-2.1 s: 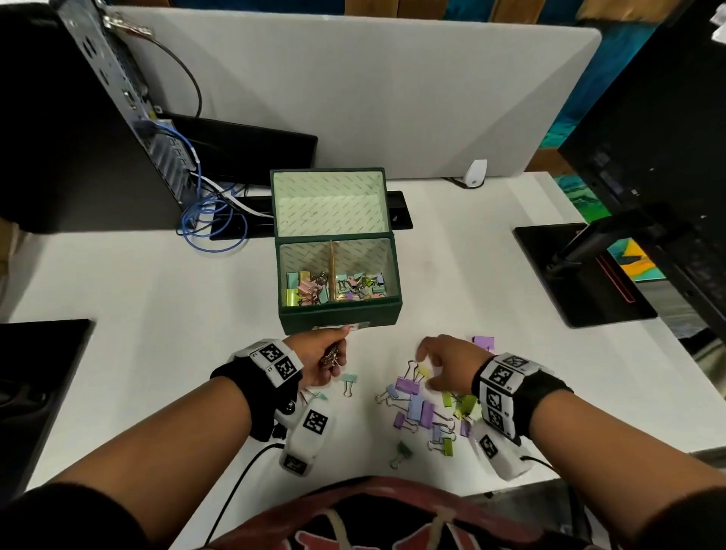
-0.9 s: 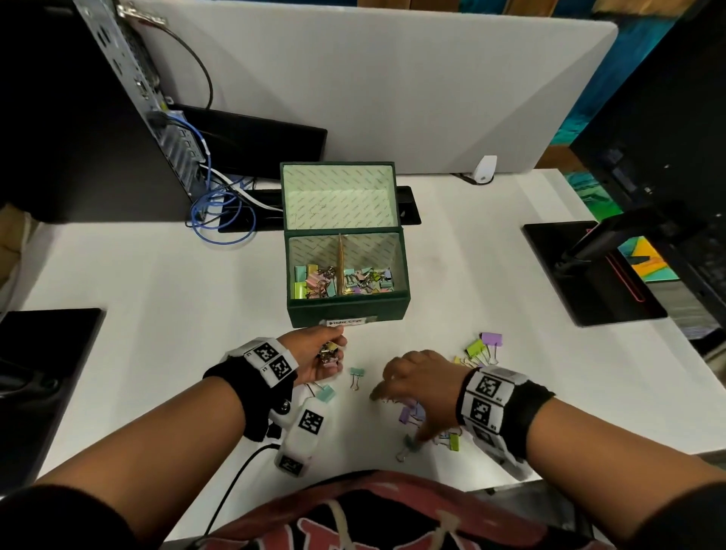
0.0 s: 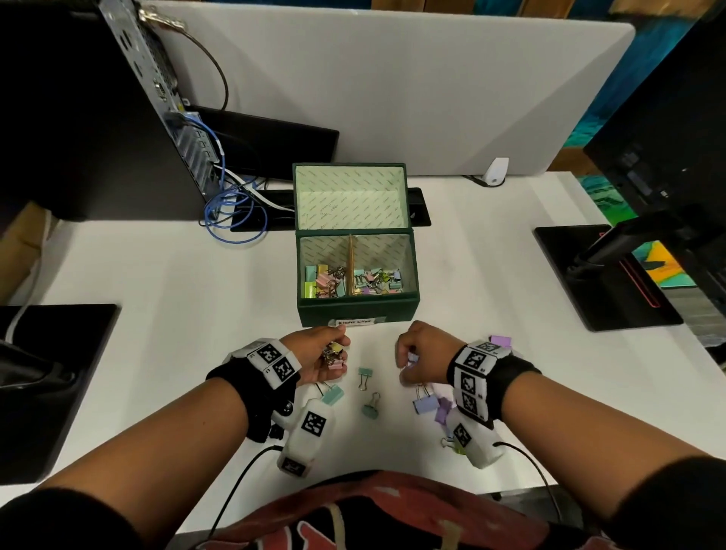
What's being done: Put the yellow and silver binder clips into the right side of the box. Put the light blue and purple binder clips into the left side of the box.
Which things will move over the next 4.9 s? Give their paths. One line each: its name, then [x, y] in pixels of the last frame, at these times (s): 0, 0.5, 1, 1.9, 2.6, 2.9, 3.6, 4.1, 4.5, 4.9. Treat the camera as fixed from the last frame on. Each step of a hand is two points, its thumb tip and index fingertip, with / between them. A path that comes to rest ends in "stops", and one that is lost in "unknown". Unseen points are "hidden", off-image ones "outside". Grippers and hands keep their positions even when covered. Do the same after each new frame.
bunch of yellow and silver binder clips: [334, 355] [348, 352] [318, 340] [338, 355] [328, 354] [331, 357] [339, 349] [376, 273] [378, 281] [378, 281]
light blue and purple binder clips: [425, 404] [425, 404] [425, 404] [425, 404] [425, 404] [425, 404] [425, 404] [427, 394] [429, 389] [420, 356]
small mint binder clip: [370, 409] [370, 409] [370, 409] [370, 409] [392, 377] [369, 351] [331, 362] hidden hidden hidden
left hand: [345, 326]/[349, 343] [352, 309]/[367, 340] [326, 303]/[335, 322] [340, 311]/[358, 339] [332, 317]/[342, 344] [333, 318]/[349, 347] [350, 320]/[360, 340] [370, 228]/[372, 236] [350, 312]/[355, 309] [327, 412]/[352, 374]
right hand: [403, 378]/[399, 367] [363, 337]/[355, 328] [363, 400]/[332, 352] [350, 354]/[336, 342] [405, 371]/[389, 369] [377, 349]/[371, 343] [431, 388]/[413, 360] [426, 403]/[404, 383] [427, 403]/[409, 386] [417, 361]/[411, 354]

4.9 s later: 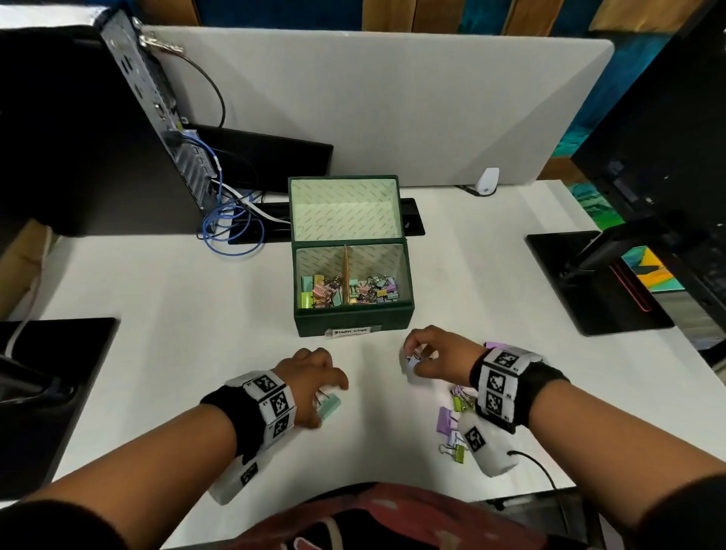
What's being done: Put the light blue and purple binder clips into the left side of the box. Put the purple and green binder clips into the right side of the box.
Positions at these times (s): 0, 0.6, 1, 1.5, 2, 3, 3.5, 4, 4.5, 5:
large mint binder clip: [328, 405] [326, 345] [300, 287] [309, 283] hidden hidden hidden hidden hidden hidden
light blue and purple binder clips: [414, 363] [423, 331] [360, 269] [334, 283] [311, 296] stops
left hand: [325, 422]/[349, 383] [339, 361]/[330, 343] [313, 302]/[304, 283] [316, 297]/[313, 268] [376, 327]/[384, 307] [434, 423]/[441, 396] [380, 380]/[384, 341] [387, 372]/[409, 355] [377, 366]/[392, 357] [385, 346]/[392, 357]
right hand: [413, 368]/[407, 361] [416, 327]/[416, 333] [363, 273]/[359, 275] [351, 284]/[343, 248] [478, 334]/[449, 326] [475, 448]/[467, 356] [451, 414]/[446, 361] [435, 393]/[426, 375] [453, 393]/[447, 389] [426, 350]/[427, 345]

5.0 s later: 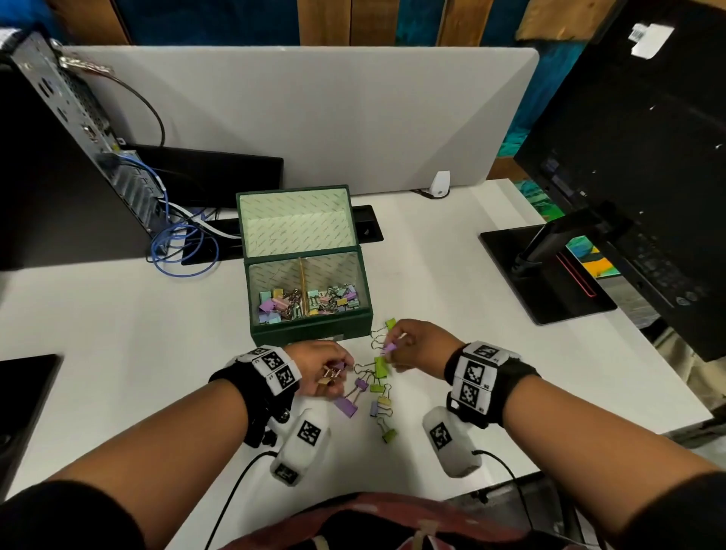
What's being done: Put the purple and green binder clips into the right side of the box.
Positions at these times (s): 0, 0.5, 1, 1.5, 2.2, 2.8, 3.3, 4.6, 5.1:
bunch of small purple and green binder clips: [332, 372] [325, 366] [311, 364] [312, 370] [315, 355] [295, 365] [294, 374] [327, 353] [323, 331]
small green binder clip: [389, 434] [389, 434] [389, 434] [389, 434] [389, 434] [371, 409] hidden hidden hidden
left hand: [347, 354]/[354, 365] [330, 323]/[348, 359] [321, 324]/[331, 351] [319, 330]/[330, 358] [318, 334]/[329, 354] [307, 337]/[308, 351] [301, 352]/[310, 364] [322, 314]/[344, 343] [320, 298]/[335, 323]
right hand: [386, 355]/[386, 350] [392, 390]/[375, 377] [387, 395]/[380, 379] [390, 371]/[398, 359] [394, 388]/[375, 373] [387, 414]/[378, 403] [401, 392]/[390, 387] [338, 342]/[326, 325] [348, 318]/[332, 304]

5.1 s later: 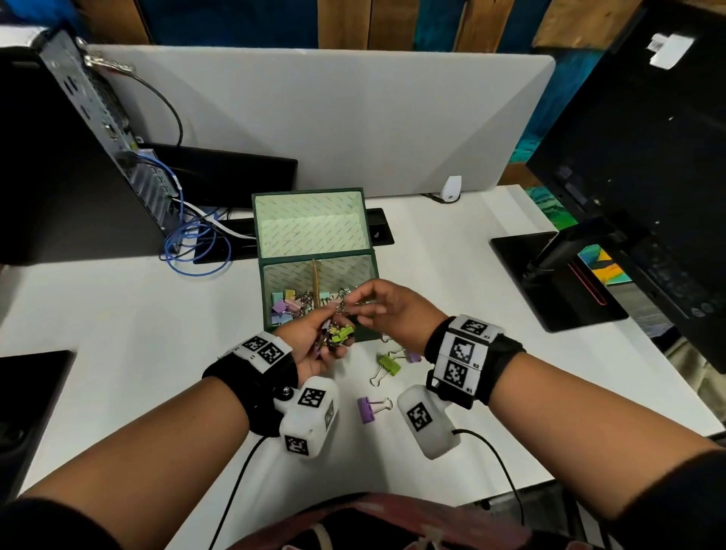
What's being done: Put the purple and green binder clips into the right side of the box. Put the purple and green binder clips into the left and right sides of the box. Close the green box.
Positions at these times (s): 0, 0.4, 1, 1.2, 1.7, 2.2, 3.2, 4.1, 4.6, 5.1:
green box lid: [311, 223] [311, 223] [311, 223] [311, 223] [311, 223] [311, 223] [311, 223] [311, 223] [315, 237] [321, 238]
bunch of small purple and green binder clips: [336, 333] [330, 275] [343, 306] stops
large purple binder clip: [365, 409] [365, 409] [365, 409] [367, 408] [333, 362] [272, 281] hidden hidden hidden hidden
large purple binder clip: [413, 356] [413, 356] [416, 355] [428, 368] hidden hidden hidden hidden hidden hidden
large green binder clip: [404, 332] [404, 332] [404, 332] [404, 332] [404, 332] [404, 332] [440, 359] [295, 287] hidden hidden
large green binder clip: [388, 364] [388, 364] [388, 364] [388, 364] [388, 364] [388, 364] hidden [295, 304] hidden hidden
left hand: [334, 300]/[350, 326] [325, 243]/[343, 262] [371, 372]/[378, 358] [366, 411]/[384, 394] [341, 381]/[345, 365] [277, 295]/[286, 277] [372, 371]/[384, 375] [287, 309]/[266, 268] [277, 337]/[260, 287] [251, 289]/[257, 291]
right hand: [362, 321]/[348, 307] [430, 337]/[418, 336] [431, 374]/[410, 356] [431, 373]/[421, 367] [388, 331]/[391, 334] [389, 297]/[373, 298] [437, 369]/[435, 354] [301, 284]/[311, 275] [358, 252]/[377, 232] [379, 184]/[357, 210]

